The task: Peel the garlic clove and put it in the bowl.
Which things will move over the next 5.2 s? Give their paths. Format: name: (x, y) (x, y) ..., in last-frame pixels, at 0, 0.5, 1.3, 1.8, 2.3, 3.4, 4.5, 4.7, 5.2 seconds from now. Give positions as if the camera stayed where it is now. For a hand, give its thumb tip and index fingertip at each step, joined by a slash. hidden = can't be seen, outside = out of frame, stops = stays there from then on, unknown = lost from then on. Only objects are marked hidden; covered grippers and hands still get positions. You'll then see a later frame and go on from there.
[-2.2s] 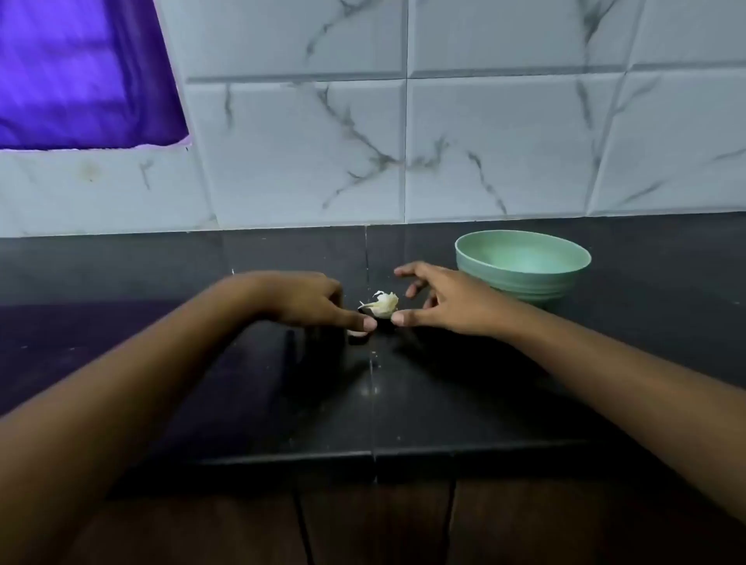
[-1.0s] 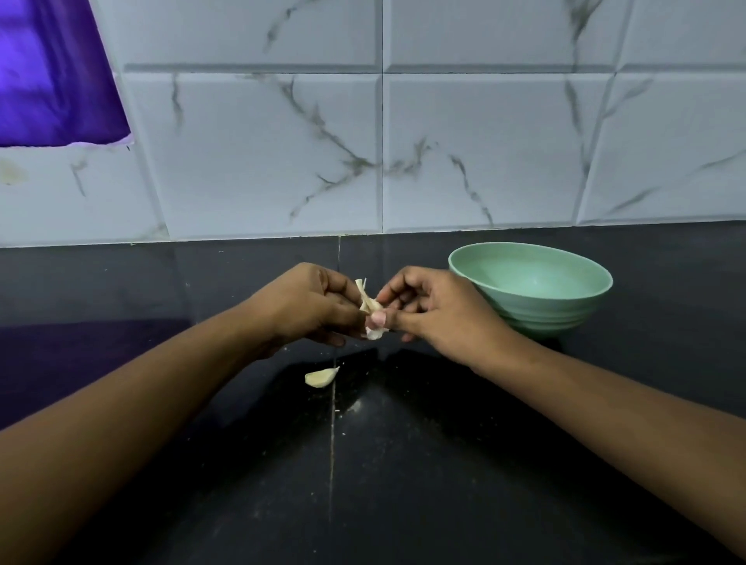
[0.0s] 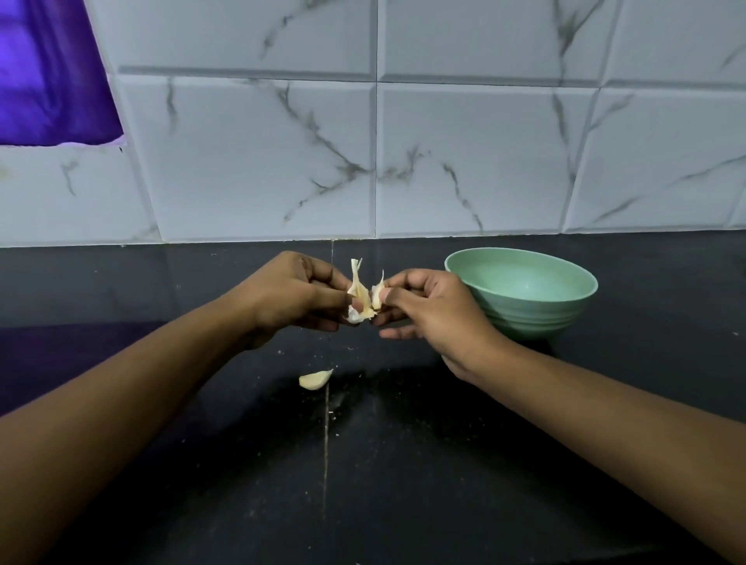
partial garlic bulb with stem: (359, 301) (330, 316) (346, 308) (354, 310) (347, 309) (344, 306) (342, 312) (341, 312) (339, 319)
small slender garlic clove: (378, 296) (378, 318) (384, 346) stops
tiny garlic clove: hidden hidden hidden hidden hidden hidden hidden (377, 295) (385, 333)
left hand: (360, 307)/(361, 301) (341, 334)/(347, 318) (352, 316)/(357, 300) (352, 325)/(363, 302) (348, 319)/(355, 299) (349, 316)/(358, 300) (352, 333)/(359, 314) (341, 320)/(355, 311) (341, 332)/(351, 311)
right hand: (376, 292)/(374, 295) (379, 323)/(377, 321) (358, 305)/(359, 301) (362, 308)/(364, 300) (361, 297)/(366, 298) (358, 316)/(354, 299) (367, 305)/(369, 299) (375, 296)/(371, 294) (385, 316)/(374, 311)

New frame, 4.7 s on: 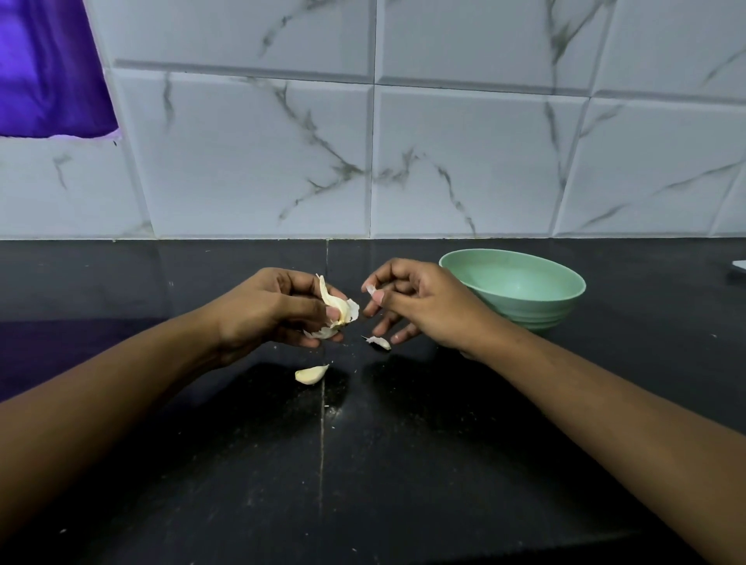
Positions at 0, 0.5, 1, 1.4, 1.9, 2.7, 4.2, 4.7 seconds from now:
partial garlic bulb with stem: (337, 309) (335, 315) (345, 302) (335, 292) (334, 301) (345, 292) (354, 292) (341, 282)
tiny garlic clove: (373, 292) (381, 330) stops
left hand: (337, 317)/(351, 308) (336, 329)/(347, 308) (353, 330)/(352, 297) (341, 313)/(346, 279) (336, 306)/(346, 292) (352, 305)/(350, 293) (352, 296)/(360, 295) (336, 285)/(349, 285)
right hand: (371, 293)/(367, 291) (380, 314)/(369, 309) (359, 307)/(361, 303) (358, 310)/(355, 313) (335, 307)/(346, 293) (347, 294)/(349, 284) (358, 285)/(371, 288) (368, 281)/(361, 277)

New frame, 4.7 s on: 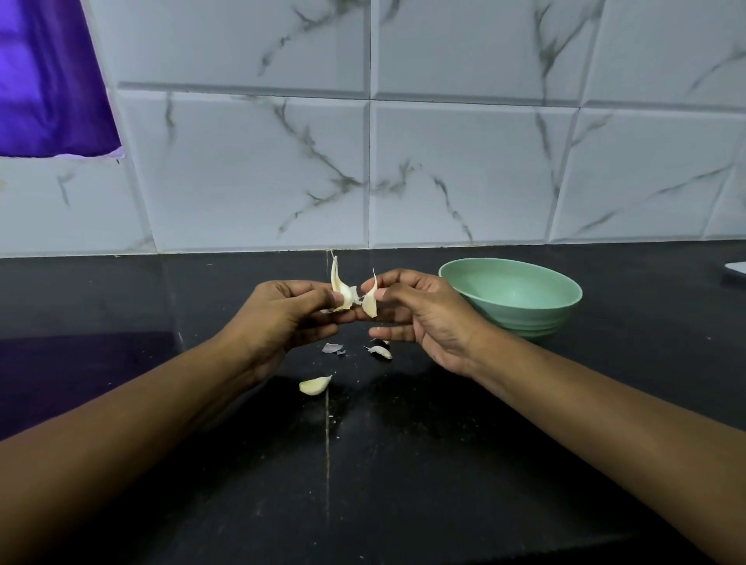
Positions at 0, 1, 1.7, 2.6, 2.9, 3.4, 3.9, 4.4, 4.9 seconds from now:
partial garlic bulb with stem: (343, 294) (342, 303) (358, 294) (356, 305) (355, 303) (354, 301) (344, 287) (349, 299) (354, 303)
pointed pinkish garlic clove: (371, 302) (408, 344) stops
slim white garlic clove: hidden hidden hidden hidden hidden (360, 314) (380, 310) (381, 330) (371, 342)
left hand: (338, 297)/(351, 297) (340, 311)/(344, 299) (365, 297)/(357, 307) (350, 305)/(360, 313) (348, 297)/(356, 308) (344, 294)/(354, 304) (333, 282)/(340, 292) (341, 297)/(345, 303) (346, 296)/(355, 307)
right hand: (369, 292)/(362, 289) (372, 309)/(377, 305) (359, 297)/(362, 290) (361, 309)/(367, 306) (364, 300)/(364, 299) (363, 322)/(364, 287) (382, 325)/(375, 288) (370, 330)/(367, 297) (370, 293)/(372, 294)

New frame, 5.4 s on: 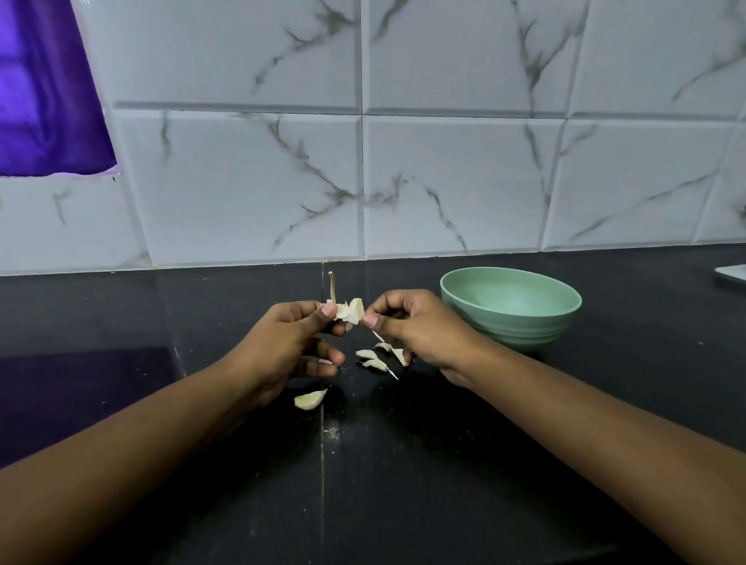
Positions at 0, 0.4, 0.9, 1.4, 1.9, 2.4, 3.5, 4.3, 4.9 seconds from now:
partial garlic bulb with stem: (345, 311) (338, 308) (296, 339) (292, 340) (300, 351) (312, 355) stops
long-tipped garlic clove: (356, 308) (379, 285) (359, 310) (356, 314) (361, 310) (355, 304) (356, 302) (355, 311) (363, 312)
left hand: (335, 304)/(348, 319) (329, 300)/(337, 317) (294, 349)/(292, 336) (295, 350)/(277, 347) (289, 344)/(293, 355) (342, 311)/(344, 292) (350, 308)/(352, 307) (358, 318)/(363, 312) (351, 314)/(367, 313)
right hand: (358, 316)/(363, 322) (381, 295)/(378, 304) (365, 321)/(368, 326) (362, 320)/(367, 321) (366, 317)/(372, 319) (365, 313)/(371, 315) (361, 308)/(365, 307) (359, 323)/(356, 319) (369, 310)/(371, 317)

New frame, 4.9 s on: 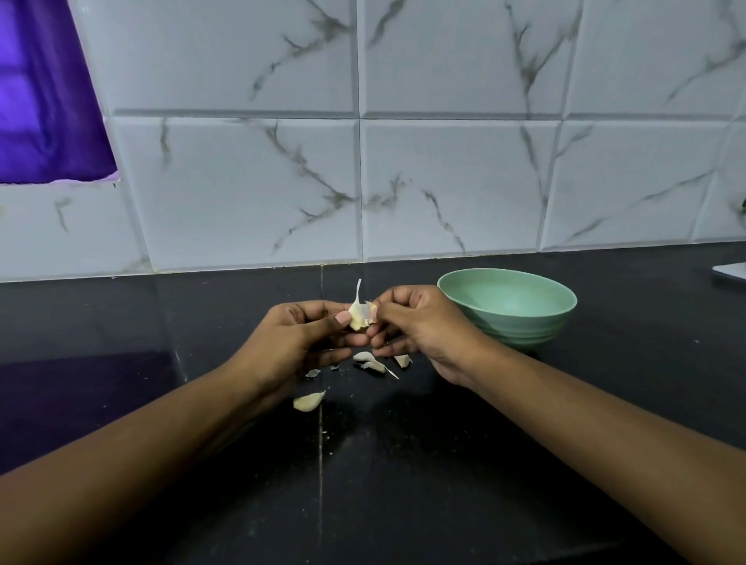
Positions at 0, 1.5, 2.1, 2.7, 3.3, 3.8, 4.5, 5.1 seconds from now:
plump yellowish garlic clove: (308, 402) (308, 402) (308, 402) (324, 388) (351, 332) (360, 327) (342, 313) (339, 323)
long-tipped garlic clove: (360, 315) (349, 323) (366, 348) stops
small cream garlic clove: hidden hidden hidden hidden hidden (365, 318) (375, 303) (384, 344)
left hand: (348, 317)/(364, 315) (342, 333)/(354, 320) (345, 319)/(364, 303) (321, 405)/(325, 385) (349, 341)/(347, 319) (350, 327)/(355, 323) (337, 313)/(330, 306) (338, 326)/(342, 315)
right hand: (366, 313)/(368, 319) (379, 337)/(373, 328) (383, 335)/(373, 320) (353, 354)/(346, 358) (348, 345)/(357, 335) (357, 319)/(359, 329) (367, 303)/(371, 316) (392, 334)/(378, 340)

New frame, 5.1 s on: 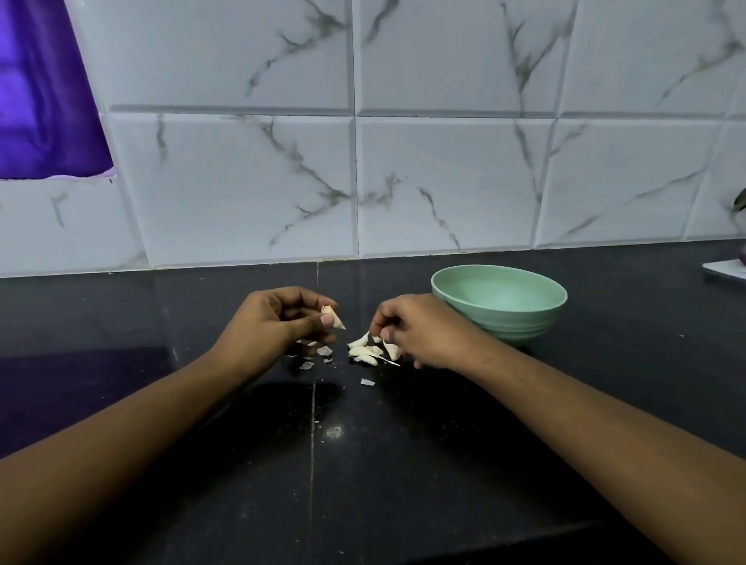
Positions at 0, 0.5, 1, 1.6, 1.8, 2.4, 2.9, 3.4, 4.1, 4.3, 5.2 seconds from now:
plump yellowish garlic clove: (332, 317) (311, 321) hidden hidden hidden hidden hidden hidden hidden hidden hidden
small cream garlic clove: (377, 338) (379, 343) (360, 326) (353, 308) (351, 306) (349, 309) (352, 305) (350, 297) (351, 303) (349, 304) (345, 297)
left hand: (331, 320)/(335, 309) (311, 305)/(336, 314) (356, 319)/(358, 334) (350, 311)/(346, 324) (348, 307)/(347, 323) (348, 308)/(348, 323) (351, 314)/(354, 321) (349, 313)/(351, 315) (349, 300)/(346, 315) (345, 305)/(345, 318) (343, 299)/(346, 303)
right hand: (385, 328)/(371, 334) (373, 350)/(371, 341) (361, 320)/(356, 315) (351, 312)/(351, 305) (348, 306)/(349, 303) (346, 309)/(352, 309) (353, 299)/(353, 297) (355, 306)/(347, 284) (352, 303)/(349, 300) (351, 302)/(346, 301) (348, 294)/(347, 288)

